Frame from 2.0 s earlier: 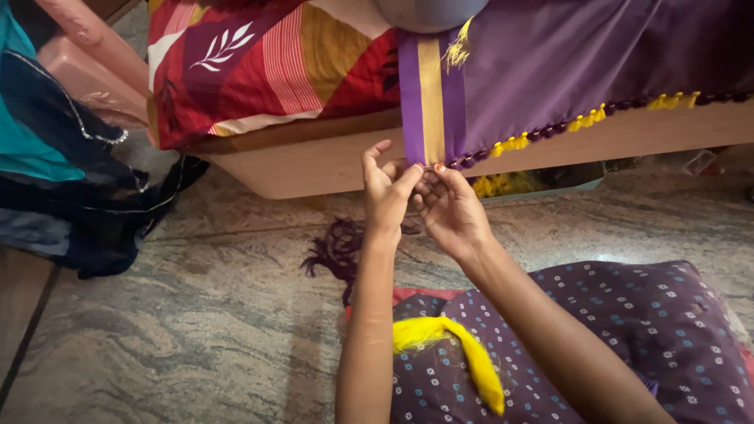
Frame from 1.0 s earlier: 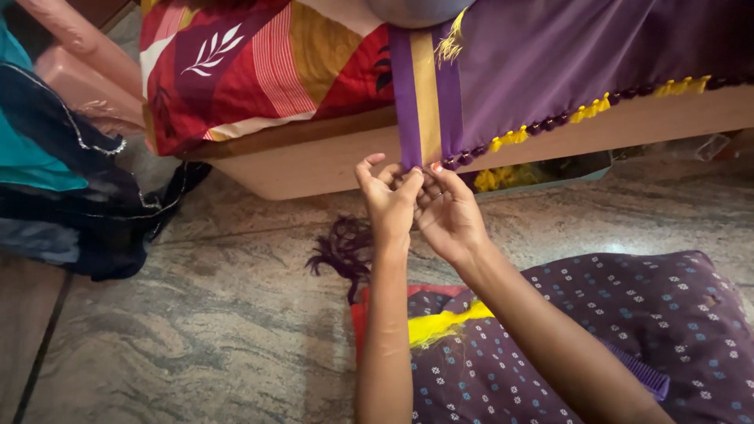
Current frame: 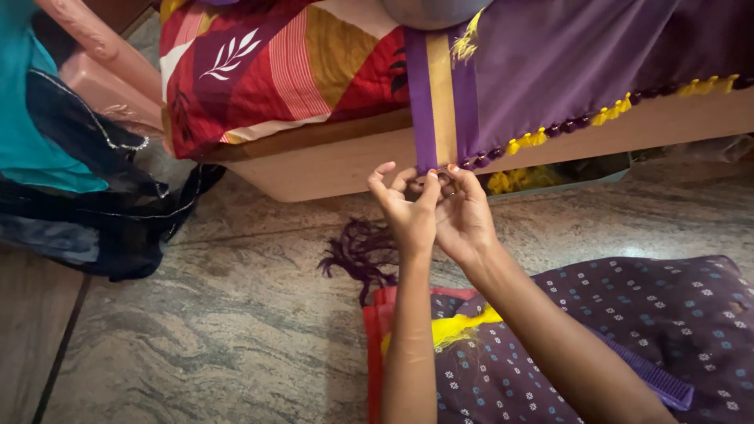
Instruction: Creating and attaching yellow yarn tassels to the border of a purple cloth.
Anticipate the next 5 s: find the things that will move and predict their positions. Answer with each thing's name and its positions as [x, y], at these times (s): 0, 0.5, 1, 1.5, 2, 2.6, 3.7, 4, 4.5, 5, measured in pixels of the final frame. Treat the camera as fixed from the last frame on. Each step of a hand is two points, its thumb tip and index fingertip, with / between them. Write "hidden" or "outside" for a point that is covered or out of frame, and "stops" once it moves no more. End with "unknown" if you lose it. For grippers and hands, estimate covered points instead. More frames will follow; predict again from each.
purple cloth with tasseled border: [563, 65] [570, 61] [576, 64] [574, 68] [569, 70] [568, 71] [566, 73] [568, 71] [547, 115] hidden
left hand: [435, 175]/[397, 163] [436, 174]/[397, 168] [436, 173]/[400, 172] [438, 173]/[404, 172] [436, 174]/[399, 157] [439, 175]/[401, 158] [434, 177]/[402, 166] [436, 176]/[402, 168] [427, 184]/[402, 175] [399, 298]/[395, 289]
right hand: [454, 167]/[444, 173] [452, 170]/[444, 171] [452, 170]/[447, 170] [456, 167]/[451, 169] [456, 169]/[454, 173] [453, 172]/[448, 171] [451, 172]/[442, 174] [452, 172]/[450, 170] [455, 184]/[451, 186] [494, 316]/[478, 300]

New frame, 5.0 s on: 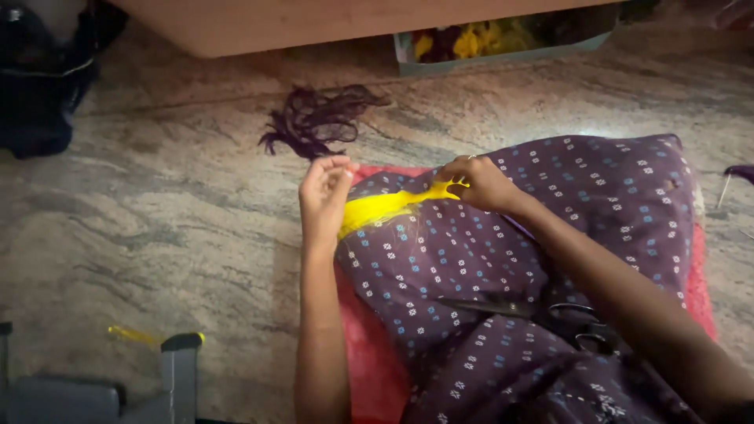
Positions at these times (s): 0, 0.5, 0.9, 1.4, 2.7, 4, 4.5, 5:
yellow yarn bundle: [395, 203] [442, 187] [434, 227] [384, 218] [469, 230] [475, 195] [497, 180] [544, 194]
left hand: [350, 168]/[347, 159] [444, 214]/[428, 172] [401, 193]/[395, 168] [337, 218]/[334, 201] [339, 209]/[330, 201] [448, 160]/[441, 139] [442, 141]/[430, 129] [486, 118]/[484, 83]
right hand: [451, 191]/[436, 175] [454, 172]/[448, 169] [470, 211]/[446, 191] [445, 207]/[435, 197] [498, 151]/[491, 142] [490, 184]/[486, 173] [538, 156]/[524, 188] [519, 134]/[512, 84]

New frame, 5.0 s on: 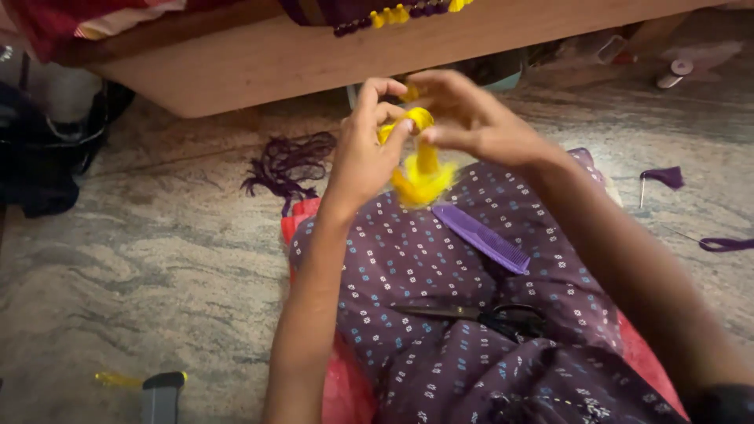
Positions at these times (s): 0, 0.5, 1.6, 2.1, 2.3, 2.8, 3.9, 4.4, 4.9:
yellow yarn bundle: [421, 147] [440, 111] [463, 131] [438, 108] [444, 105] [424, 91] [413, 104] [434, 100] [426, 112]
left hand: [405, 120]/[396, 92] [428, 221]/[435, 213] [470, 40]/[512, 25] [440, 21]/[472, 19] [436, 14]/[473, 18] [407, 7]/[437, 7] [380, 2]/[420, 8] [430, 14]/[469, 19] [431, 11]/[455, 40]
right hand: [427, 127]/[419, 93] [477, 16]/[474, 31] [494, 85]/[496, 53] [450, 93]/[450, 87] [462, 74]/[449, 73] [454, 92]/[445, 83] [438, 92]/[440, 98] [472, 194]/[439, 186] [496, 231]/[452, 212]

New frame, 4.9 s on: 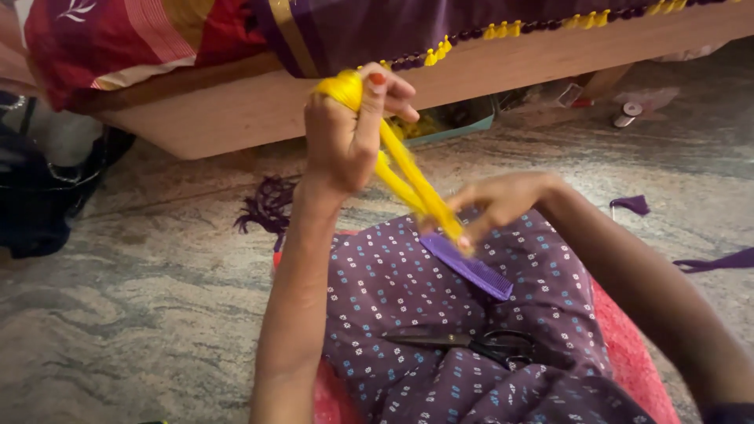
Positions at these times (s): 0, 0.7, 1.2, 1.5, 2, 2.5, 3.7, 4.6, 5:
yellow yarn bundle: [394, 153] [386, 162] [379, 172] [379, 165] [366, 151] [367, 153] [377, 154] [377, 175] [372, 157]
left hand: [383, 73]/[411, 94] [366, 83]/[397, 111] [369, 80]/[399, 90] [363, 82]/[391, 90] [335, 68]/[376, 86] [339, 73]/[377, 97] [348, 87]/[384, 94] [362, 93]/[382, 82] [350, 88]/[378, 78]
right hand: [467, 260]/[427, 244] [444, 269]/[414, 251] [407, 165]/[411, 142] [401, 153]/[399, 146] [461, 139]/[454, 154] [470, 207]/[481, 219] [393, 159]/[387, 162] [380, 175]/[380, 157] [411, 149]/[406, 150]

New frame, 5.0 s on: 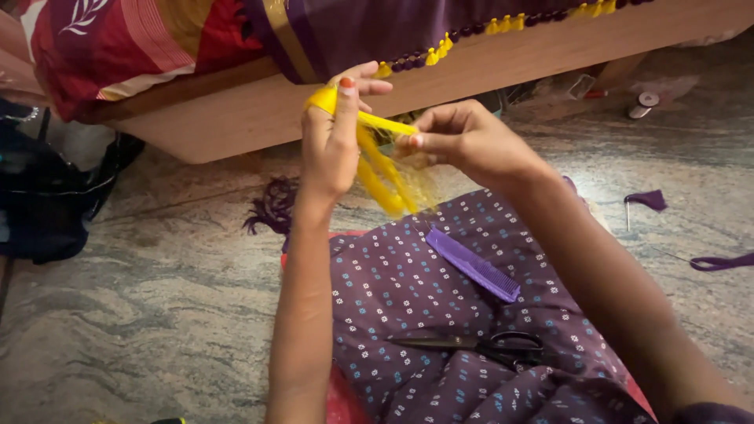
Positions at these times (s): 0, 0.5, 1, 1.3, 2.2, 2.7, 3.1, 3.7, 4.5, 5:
yellow yarn bundle: [373, 151] [372, 166] [372, 166] [374, 156] [388, 176] [372, 154] [367, 145] [359, 171] [379, 179] [354, 193]
thin yellow yarn bundle: hidden hidden hidden hidden hidden hidden hidden [434, 145] [387, 167] [404, 189]
left hand: [347, 80]/[377, 70] [353, 82]/[373, 65] [353, 81]/[377, 66] [359, 79]/[385, 68] [366, 79]/[398, 78] [333, 85]/[375, 93] [331, 85]/[373, 94] [320, 91]/[362, 97] [353, 113]/[365, 89] [278, 134]/[305, 131]
right hand: [413, 141]/[408, 142] [372, 157]/[376, 151] [407, 139]/[404, 126] [401, 166]/[399, 155] [390, 170]/[391, 147] [418, 162]/[414, 177] [469, 136]/[467, 156] [534, 158]/[539, 169] [407, 182]/[397, 185] [475, 211]/[469, 214]

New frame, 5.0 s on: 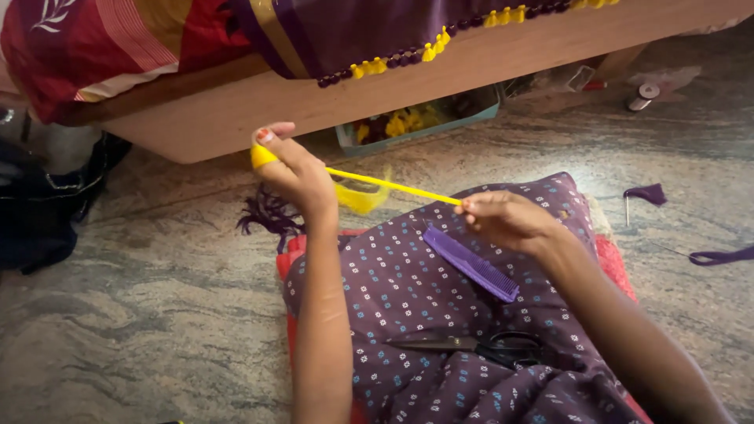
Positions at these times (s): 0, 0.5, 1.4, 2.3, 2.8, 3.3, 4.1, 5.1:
yellow yarn bundle: [344, 191] [313, 174] [376, 211] [318, 305] [251, 357] [231, 344] stops
thin yellow yarn bundle: [395, 186] [421, 193] [432, 197] hidden hidden hidden [458, 219] [535, 212]
left hand: [263, 132]/[292, 129] [312, 142]/[329, 144] [400, 193]/[419, 210] [269, 274]/[274, 273] [248, 386]/[249, 388] [231, 391]/[223, 406] [438, 208]/[444, 173] [496, 202]/[497, 196]
right hand: [467, 206]/[460, 209] [488, 203]/[484, 208] [456, 187]/[448, 193] unknown

